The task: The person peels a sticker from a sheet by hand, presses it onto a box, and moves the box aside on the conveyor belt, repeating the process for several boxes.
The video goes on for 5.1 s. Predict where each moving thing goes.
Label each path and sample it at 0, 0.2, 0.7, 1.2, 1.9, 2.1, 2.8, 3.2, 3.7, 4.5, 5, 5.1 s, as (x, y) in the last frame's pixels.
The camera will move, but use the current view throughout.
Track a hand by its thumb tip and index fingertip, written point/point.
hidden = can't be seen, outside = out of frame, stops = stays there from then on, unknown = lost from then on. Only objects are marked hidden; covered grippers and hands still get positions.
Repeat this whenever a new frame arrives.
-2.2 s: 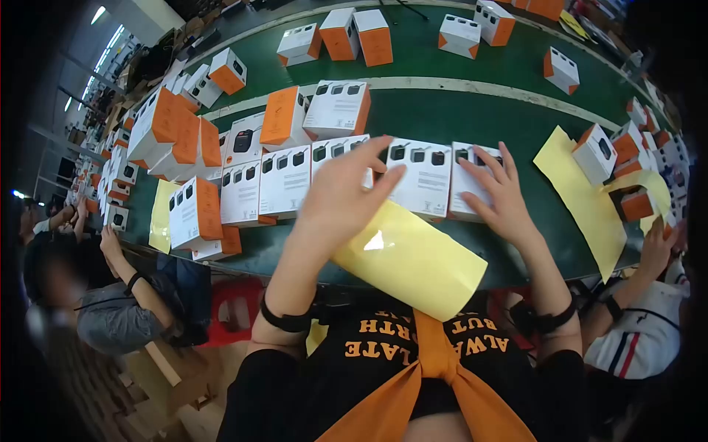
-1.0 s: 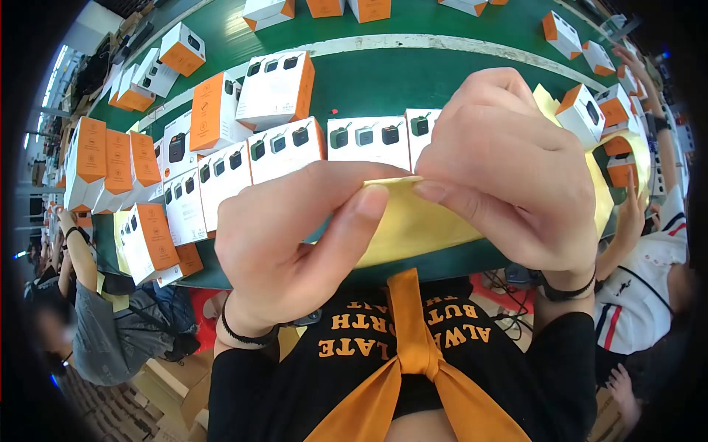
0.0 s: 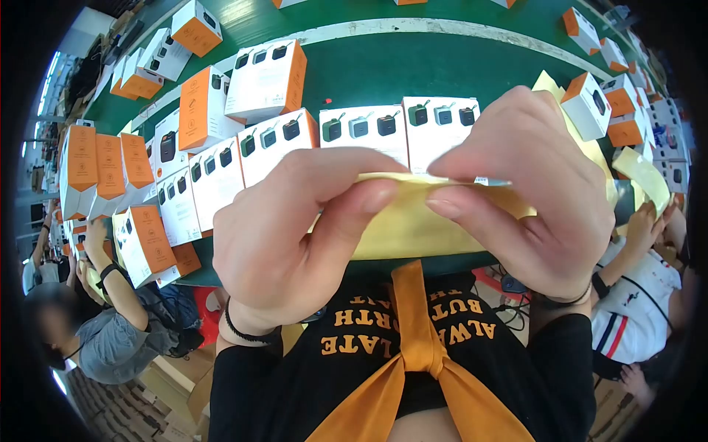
yellow sticker sheet: (412, 219) (417, 218) (411, 224) (403, 201) (420, 219) (423, 212) (421, 214) (414, 223) (352, 229) (393, 275) (369, 261) (396, 257)
white and orange box: (440, 130) (440, 130) (440, 130) (440, 130) (440, 130) (466, 88) (461, 109) (462, 137) outside outside stops
white and orange box: (197, 28) (197, 28) (197, 28) (197, 28) (197, 28) (197, 28) (197, 28) (197, 28) (197, 28) (439, 22) (455, 182) (465, 196)
white and orange box: (363, 133) (363, 133) (363, 133) (363, 133) (363, 133) (363, 133) (363, 133) (363, 133) (363, 133) (357, 142) (340, 143) (346, 116)
left hand: (387, 194)/(359, 164) (397, 192)/(369, 168) (397, 197)/(386, 178) (368, 134)/(405, 147) (433, 139)/(419, 101) (435, 138)/(421, 101) (434, 138)/(417, 103) (424, 138)/(401, 92) (276, 112)/(260, 82) (413, 203)/(405, 173) (397, 185)/(381, 160) (406, 151)/(386, 126)
right hand: (439, 200)/(456, 159) (431, 197)/(445, 160) (441, 196)/(428, 155) (427, 217)/(436, 212) (451, 89)/(450, 82) (447, 92)/(445, 86) (448, 85)/(441, 69) (434, 115)/(435, 100) (427, 24)/outside (458, 8)/outside (477, 142)/(482, 130) (486, 169)/(480, 152)

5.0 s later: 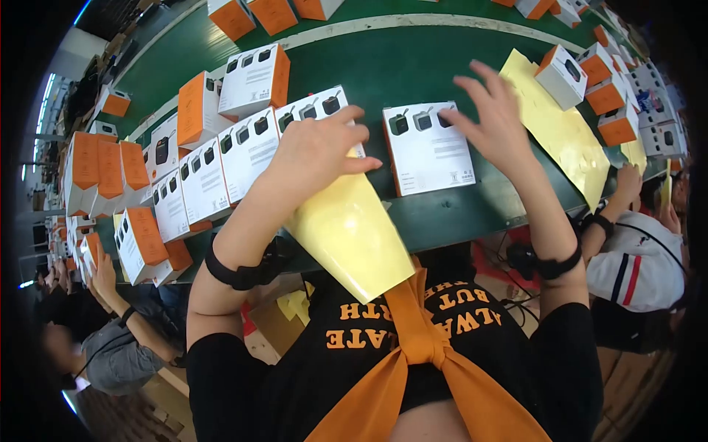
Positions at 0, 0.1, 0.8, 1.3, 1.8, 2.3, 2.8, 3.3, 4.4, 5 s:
yellow sticker sheet: (352, 234) (371, 214) (373, 157) (344, 124) (394, 120) (354, 128) (371, 129) (368, 123) (385, 163) (339, 146)
white and orange box: (319, 127) (322, 101) stops
left hand: (372, 156)/(356, 136) (367, 108)/(349, 92) (323, 134)/(313, 114) (298, 81)/(321, 98) (350, 110)/(346, 81) (259, 96)/(248, 76) (303, 134)/(289, 60) (304, 127)/(281, 86) (322, 175)/(314, 145) (257, 152)/(256, 132)
right hand: (444, 107)/(449, 98) (444, 113)/(439, 105) (396, 117)/(380, 81) (384, 119)/(355, 72) (420, 73)/(399, 3) (455, 99)/(446, 27) (456, 86)/(448, 29) (453, 118)/(456, 88) (435, 149)/(422, 136) (408, 130)/(392, 105)

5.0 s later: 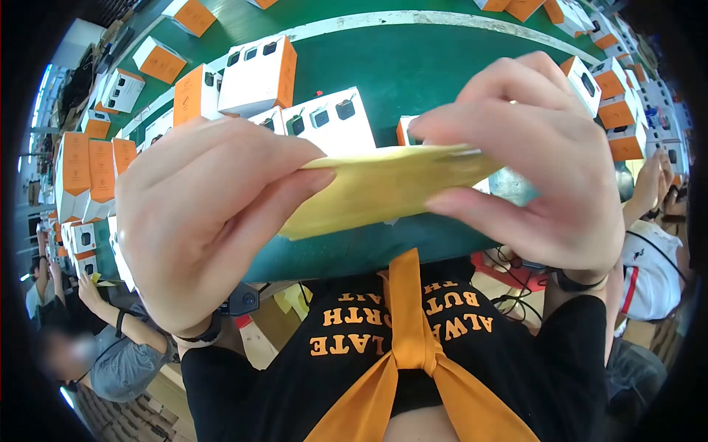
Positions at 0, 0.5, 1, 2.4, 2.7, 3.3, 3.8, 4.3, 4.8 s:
yellow sticker sheet: (382, 188) (389, 194) (350, 202) (430, 217) (435, 227) (444, 233) (377, 216) (391, 198) (396, 192)
white and orange box: (412, 133) (412, 133) (412, 133) (412, 133) (412, 133) (412, 133) (412, 133) (461, 142) (462, 144)
left hand: (281, 185)/(281, 164) (313, 200)/(313, 164) (268, 200)/(275, 174) (367, 170)/(375, 156) (371, 175)/(380, 163) (408, 168)/(406, 169) (418, 134)/(413, 123) (432, 133)/(417, 115) (437, 136)/(422, 117)
right hand: (454, 170)/(444, 146) (438, 189)/(441, 165) (456, 180)/(463, 163) (473, 170)/(469, 87) (459, 170)/(459, 140) (473, 163)/(475, 147) (533, 131)/(539, 118) (454, 101)/(458, 100) (454, 120)/(451, 109)

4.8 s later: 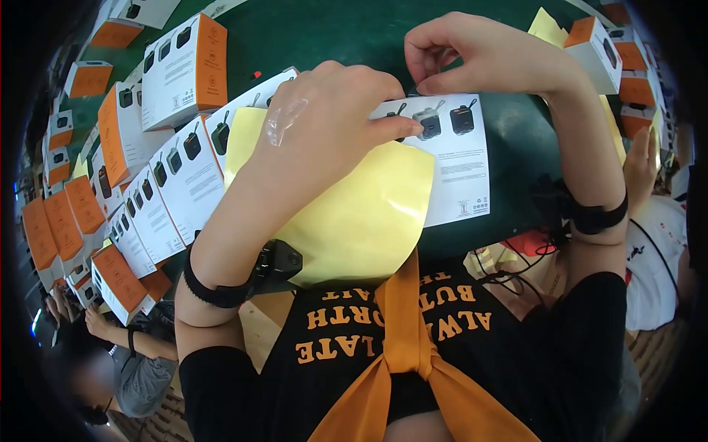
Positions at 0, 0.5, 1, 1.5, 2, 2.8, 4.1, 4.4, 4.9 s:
yellow sticker sheet: (354, 210) (341, 210) (220, 313) (211, 270) (207, 301) (168, 291) (165, 333) (207, 351) (272, 313)
white and orange box: (442, 155) (444, 169) outside hidden hidden hidden hidden hidden hidden
white and orange box: outside outside outside hidden (330, 129) (330, 129) (330, 129) (330, 129) (377, 146)
white and orange box: (146, 11) (146, 11) (146, 11) (146, 11) outside (96, 143) (92, 215) stops
white and orange box: (88, 78) (88, 78) (88, 78) (88, 78) (88, 78) (88, 78) (142, 233) (144, 236) (127, 223)
left hand: (408, 126)/(385, 96) (399, 125)/(380, 83) (205, 213)/(178, 149) (213, 165)/(210, 126) (185, 204)/(183, 180) (113, 241)/(106, 229) (109, 324)/(112, 323) (149, 309)/(130, 303) (282, 233)/(273, 188)
right hand: (433, 100)/(430, 82) (421, 118)/(418, 101) outside unknown

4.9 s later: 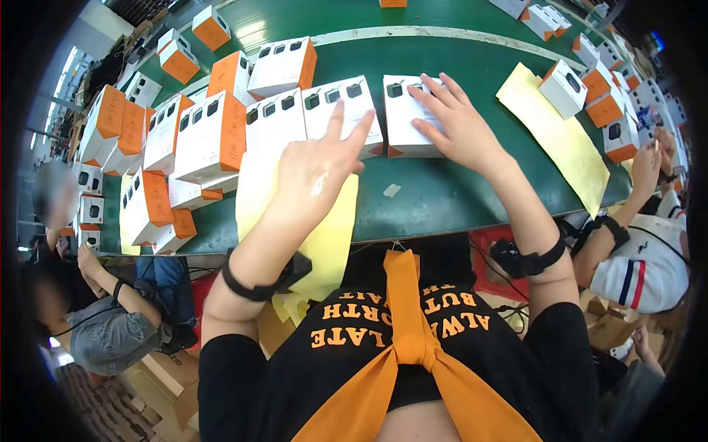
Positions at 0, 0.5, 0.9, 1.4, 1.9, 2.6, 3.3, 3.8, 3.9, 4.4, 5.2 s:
yellow sticker sheet: (310, 232) (403, 140) (398, 117) (402, 109) (411, 147) (411, 137) (413, 140) (352, 99) (344, 102) (329, 95) (391, 128)
white and orange box: (415, 116) (421, 92) (421, 92) (421, 92) (421, 92) (428, 92) (429, 89) (418, 95) (424, 64) outside outside
white and orange box: (179, 61) (179, 61) (179, 61) (179, 61) (179, 61) (179, 61) (179, 61) (179, 61) (179, 61) (303, 14) (458, 101)
left hand: (347, 156)/(355, 118) (378, 91)/(384, 72) (380, 101)/(384, 93) (382, 83)/(391, 87) (408, 97)/(405, 78) (409, 97)/(400, 81) (411, 98)/(399, 74) (341, 65)/(333, 39) (326, 68)/(318, 39) (303, 64)/(295, 50) (372, 107)/(404, 39)
right hand: (418, 122)/(414, 90) (440, 109)/(443, 87) (443, 94)/(433, 56) (435, 105)/(427, 79) (469, 60)/(469, 52) (422, 69)/(424, 71) (424, 77)/(430, 77) (433, 142)/(406, 77) (437, 104)/(410, 48) outside (468, 69)/(464, 62)

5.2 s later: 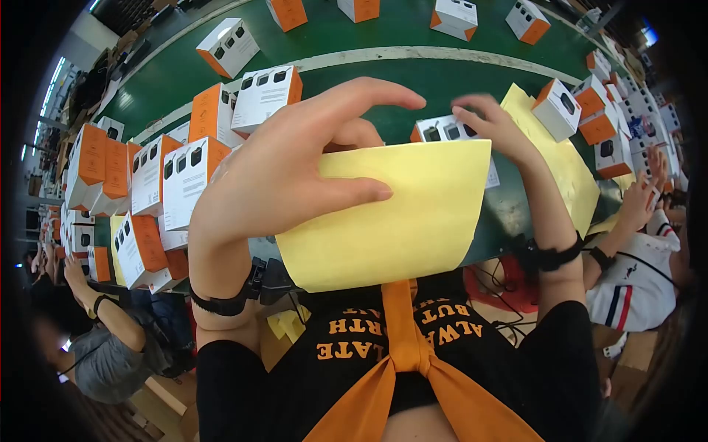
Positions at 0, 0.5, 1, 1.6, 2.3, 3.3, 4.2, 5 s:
yellow sticker sheet: (387, 215) (393, 207) (395, 198) (412, 194) (438, 178) (423, 215) (422, 216) (376, 182)
white and orange box: (451, 138) (443, 143) (443, 143) (443, 143) (443, 143) (463, 158) (462, 167) (385, 60)
left hand: (367, 190)/(403, 105) (373, 184)/(372, 172) (378, 166)/(388, 165) (395, 159)/(406, 158) (401, 152)/(409, 146) (435, 158)/(434, 140) (436, 159)/(435, 141) (332, 96)/(328, 79)
right hand: (463, 104)/(459, 95) (457, 162)/(433, 120) (443, 169)/(437, 140) (454, 171)/(455, 138) (468, 164)/(471, 150) (467, 128)/(469, 128) (462, 144)/(461, 139) (403, 95)/(378, 39)

